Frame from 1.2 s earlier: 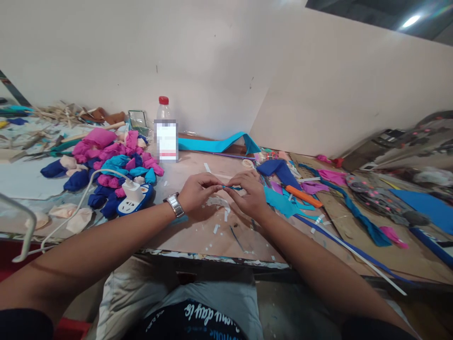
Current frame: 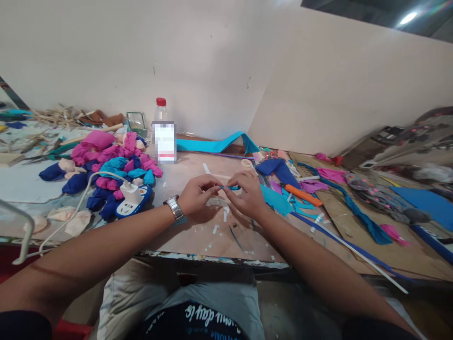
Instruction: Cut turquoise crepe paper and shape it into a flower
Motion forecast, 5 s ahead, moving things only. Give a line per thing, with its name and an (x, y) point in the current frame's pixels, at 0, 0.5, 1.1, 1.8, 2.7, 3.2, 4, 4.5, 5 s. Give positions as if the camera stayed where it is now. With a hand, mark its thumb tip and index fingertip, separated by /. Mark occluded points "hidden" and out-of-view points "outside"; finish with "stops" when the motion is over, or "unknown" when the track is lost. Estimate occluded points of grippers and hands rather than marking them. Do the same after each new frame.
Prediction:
left hand: (221, 187)/(222, 188) (222, 187)/(224, 187) (222, 187)/(223, 188) (224, 189)/(220, 188) (222, 186)/(220, 185) (224, 187)/(224, 188) (224, 186)/(227, 186) (225, 188)/(231, 185) (224, 188)/(233, 184)

